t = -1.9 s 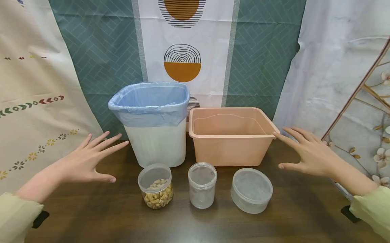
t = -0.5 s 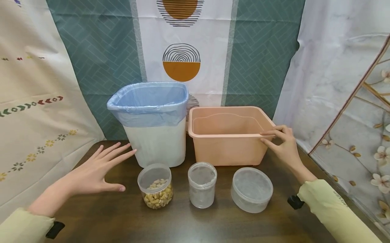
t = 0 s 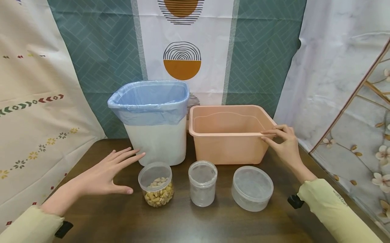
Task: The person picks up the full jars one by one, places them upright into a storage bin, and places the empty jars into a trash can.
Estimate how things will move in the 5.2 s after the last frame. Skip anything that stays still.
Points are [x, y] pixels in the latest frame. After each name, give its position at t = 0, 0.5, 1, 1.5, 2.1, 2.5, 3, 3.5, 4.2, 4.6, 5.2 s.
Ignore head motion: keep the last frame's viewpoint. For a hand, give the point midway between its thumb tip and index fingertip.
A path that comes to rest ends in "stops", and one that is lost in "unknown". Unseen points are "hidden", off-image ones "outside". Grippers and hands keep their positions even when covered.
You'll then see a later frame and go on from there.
clear jar of nuts: [157, 185] [157, 185] [157, 185] [157, 184] [160, 166] [173, 149] [193, 134] [208, 116] [217, 109] [217, 113] [216, 122]
left hand: [136, 173] [149, 174] [160, 177] [162, 178] [165, 159] [179, 142] [198, 128] [213, 110] [220, 104] [221, 107] [220, 119]

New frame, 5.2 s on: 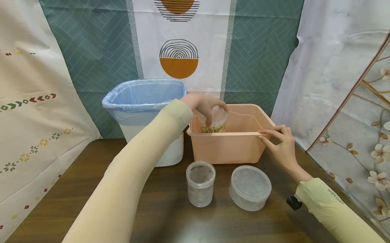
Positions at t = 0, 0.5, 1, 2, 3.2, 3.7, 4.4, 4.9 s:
clear jar of nuts: [213, 122] [212, 124] [208, 131] stops
left hand: [217, 119] [216, 121] [215, 116] [198, 87] [137, 99] [119, 104] [121, 107] [123, 105]

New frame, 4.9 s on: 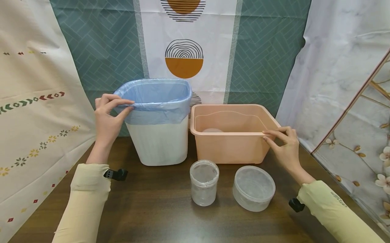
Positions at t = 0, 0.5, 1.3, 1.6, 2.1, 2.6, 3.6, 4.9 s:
tall empty clear jar: [204, 183] [204, 183] [204, 183] [204, 183] [204, 183] [204, 183] [205, 181] [198, 83]
right hand: [263, 135] [263, 135] [254, 135] [230, 142] [201, 160] [190, 178] [198, 177] [191, 71]

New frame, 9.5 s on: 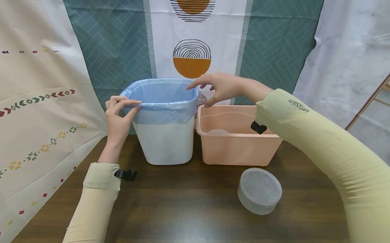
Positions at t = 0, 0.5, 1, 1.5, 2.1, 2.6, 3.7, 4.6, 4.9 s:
wide empty clear jar: [260, 191] [260, 191] [260, 191] [260, 191] [260, 191] [260, 191] [258, 191] [233, 158] [223, 140]
right hand: [194, 98] [203, 121] [217, 147] [233, 167] [244, 184] [253, 192] [255, 193] [229, 159] [218, 140]

